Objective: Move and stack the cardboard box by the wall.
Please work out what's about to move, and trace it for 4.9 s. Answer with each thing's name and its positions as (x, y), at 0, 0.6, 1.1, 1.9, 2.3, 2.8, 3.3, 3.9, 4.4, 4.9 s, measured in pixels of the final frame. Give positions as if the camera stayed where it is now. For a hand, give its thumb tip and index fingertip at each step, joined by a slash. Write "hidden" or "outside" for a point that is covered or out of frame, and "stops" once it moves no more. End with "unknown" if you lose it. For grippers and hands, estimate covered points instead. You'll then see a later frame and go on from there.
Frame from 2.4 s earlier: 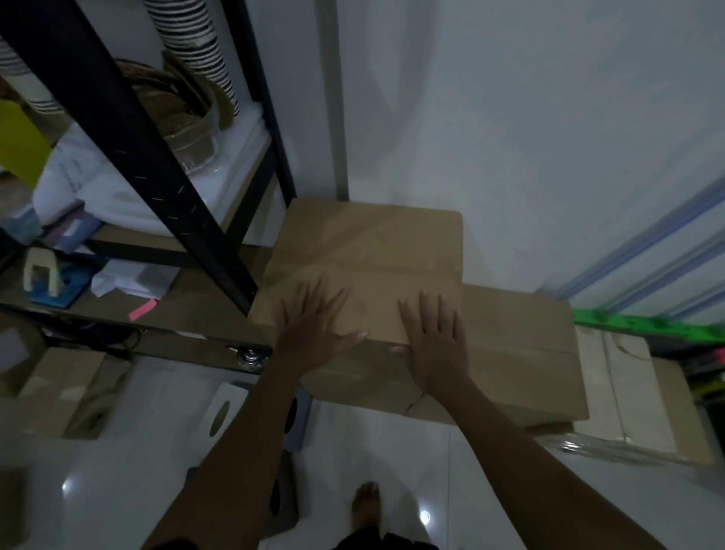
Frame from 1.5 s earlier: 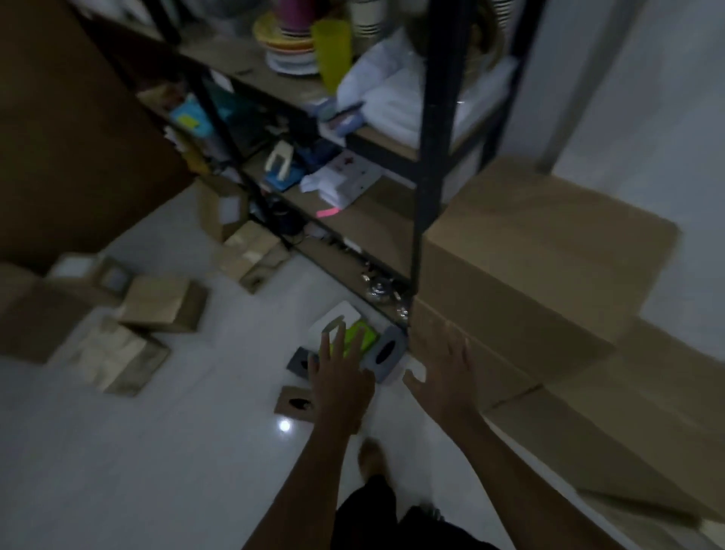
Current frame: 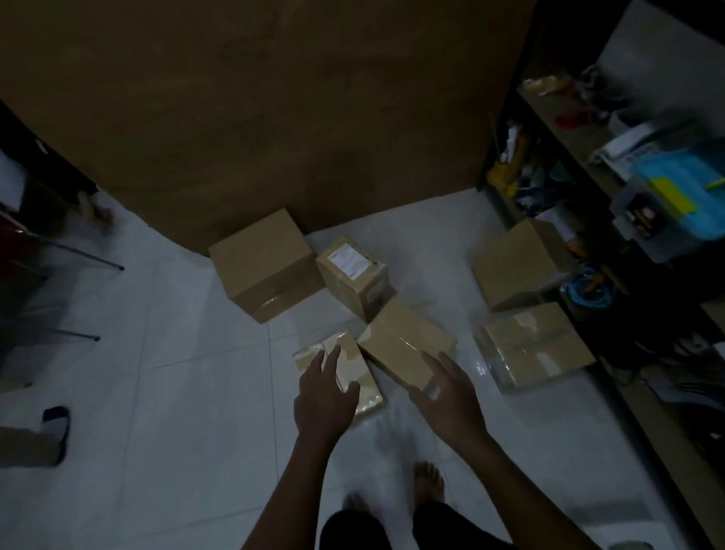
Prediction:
small taped cardboard box with white shipping label: (353, 278) (353, 278) (354, 270) (382, 285) (517, 496) outside hidden hidden hidden hidden
left hand: (355, 384)/(337, 346) (318, 278)/(311, 263) (331, 263)/(325, 258) (361, 270)/(350, 257) (484, 493)/(492, 464) unknown
right hand: (409, 391)/(421, 357) (356, 286)/(371, 282) (358, 286)/(368, 286) (406, 316)/(410, 310) outside unknown

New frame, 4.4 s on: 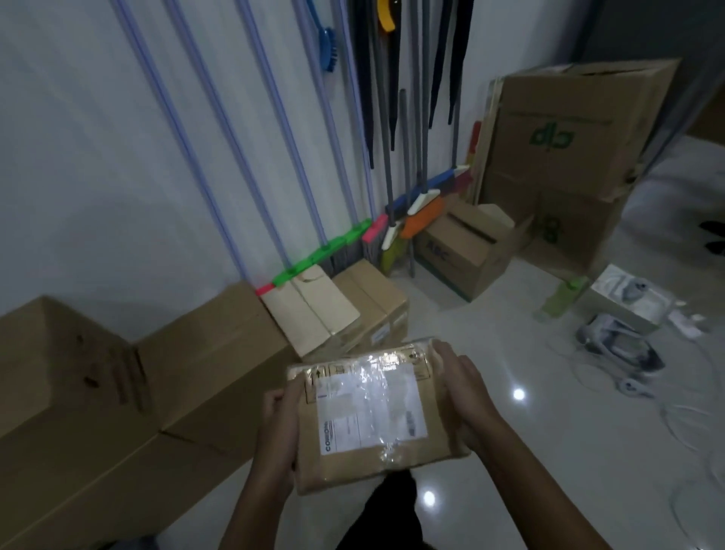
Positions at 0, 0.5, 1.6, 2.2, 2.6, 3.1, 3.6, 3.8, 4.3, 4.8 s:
small taped cardboard box with white shipping label: (376, 413) (414, 287) (369, 273) (360, 276) (358, 276) (358, 276) (358, 276) hidden hidden hidden
left hand: (304, 375)/(303, 393) (362, 250)/(362, 274) (376, 292)/(364, 275) (394, 279)/(370, 273) (378, 301)/(357, 287) (346, 351)/(312, 345) (249, 514)/outside outside outside unknown
right hand: (434, 343)/(431, 367) (445, 233)/(443, 261) (405, 272)/(406, 269) (394, 271)/(389, 262) (404, 280)/(391, 268) (362, 318)/(345, 306) (242, 473)/(202, 467) outside outside unknown

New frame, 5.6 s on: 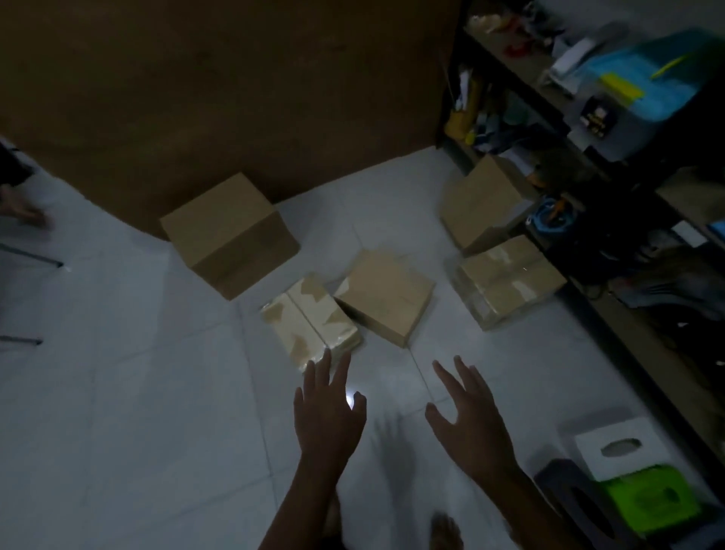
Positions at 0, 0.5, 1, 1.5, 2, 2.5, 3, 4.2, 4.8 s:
plain brown Pico cardboard box: (385, 295) (385, 295) (383, 300) (387, 299) (408, 315) (429, 341) (430, 335) (530, 436) hidden
left hand: (359, 396)/(343, 354) (365, 370)/(363, 345) (365, 345)/(369, 325) (391, 326)/(388, 312) (393, 325)/(370, 308) (396, 327)/(388, 313) (393, 328)/(382, 326) (504, 374)/(468, 336) unknown
right hand: (425, 405)/(437, 360) (395, 374)/(404, 353) (403, 342)/(414, 333) (407, 329)/(417, 325) (443, 339)/(453, 336) (463, 339)/(477, 343) (467, 346)/(481, 339) (650, 460)/(672, 458) unknown

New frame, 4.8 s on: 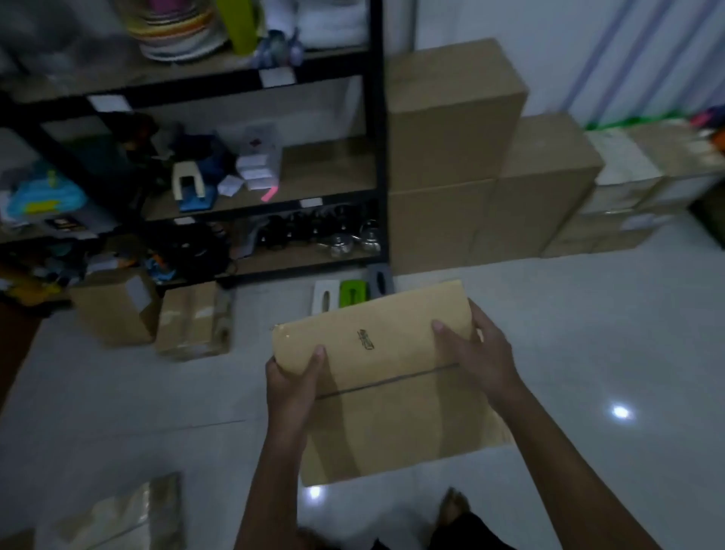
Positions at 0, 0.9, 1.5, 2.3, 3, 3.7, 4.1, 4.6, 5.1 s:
plain brown Pico cardboard box: (385, 382) (700, 217) outside (622, 137) (619, 121) (622, 124) (622, 124) hidden hidden
left hand: (322, 344)/(293, 343) (702, 133)/(631, 143) outside/(685, 81) (650, 104)/(634, 93) (654, 121)/(637, 98) (665, 135)/(652, 116) (612, 181)/(587, 156) (485, 340)/(442, 331) (288, 486)/(230, 509)
right hand: (437, 318)/(455, 296) outside outside (677, 134)/(691, 142) (664, 126)/(689, 127) (704, 130)/(700, 118) (631, 165)/(607, 147) (485, 297)/(448, 274) (283, 420)/(250, 403)

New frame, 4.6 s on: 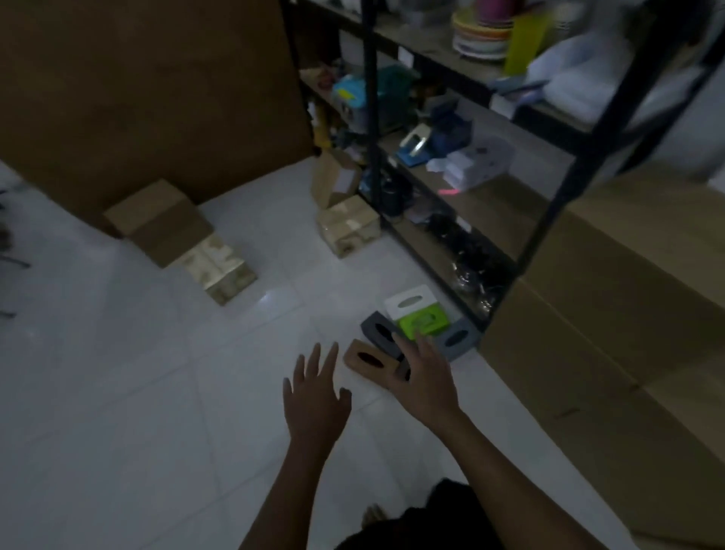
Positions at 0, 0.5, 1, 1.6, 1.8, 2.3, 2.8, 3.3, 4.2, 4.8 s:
whitish taped cardboard box with torn patches: (220, 269) (220, 269) (220, 269) (220, 269) (220, 269) (225, 271) (223, 262) (214, 223) (227, 217) (206, 156)
left hand: (344, 389)/(330, 342) (213, 298)/(194, 272) (176, 243)/(162, 229) (184, 259)/(175, 256) (194, 260)/(185, 258) (189, 250)/(177, 260) (189, 238)/(189, 245) (193, 223)/(186, 221) (202, 205)/(200, 205) (170, 130)/(168, 129)
right hand: (382, 373)/(393, 333) (246, 274)/(252, 252) (204, 220)/(209, 209) (207, 233)/(210, 227) (213, 242)/(216, 236) (224, 236)/(231, 235) (217, 228)/(229, 237) (224, 205)/(225, 207) (236, 197)/(239, 201) (216, 128)/(225, 134)

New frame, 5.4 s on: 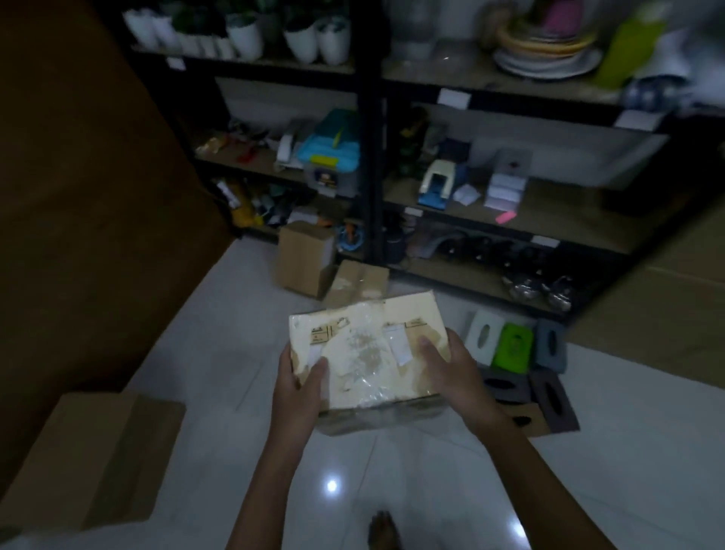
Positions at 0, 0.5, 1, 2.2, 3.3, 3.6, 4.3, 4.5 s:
whitish taped cardboard box with torn patches: (369, 358) outside outside outside outside outside outside outside
left hand: (321, 358)/(304, 336) (683, 478)/(647, 429) outside outside outside outside outside outside
right hand: (423, 333)/(424, 329) outside outside outside outside outside outside outside

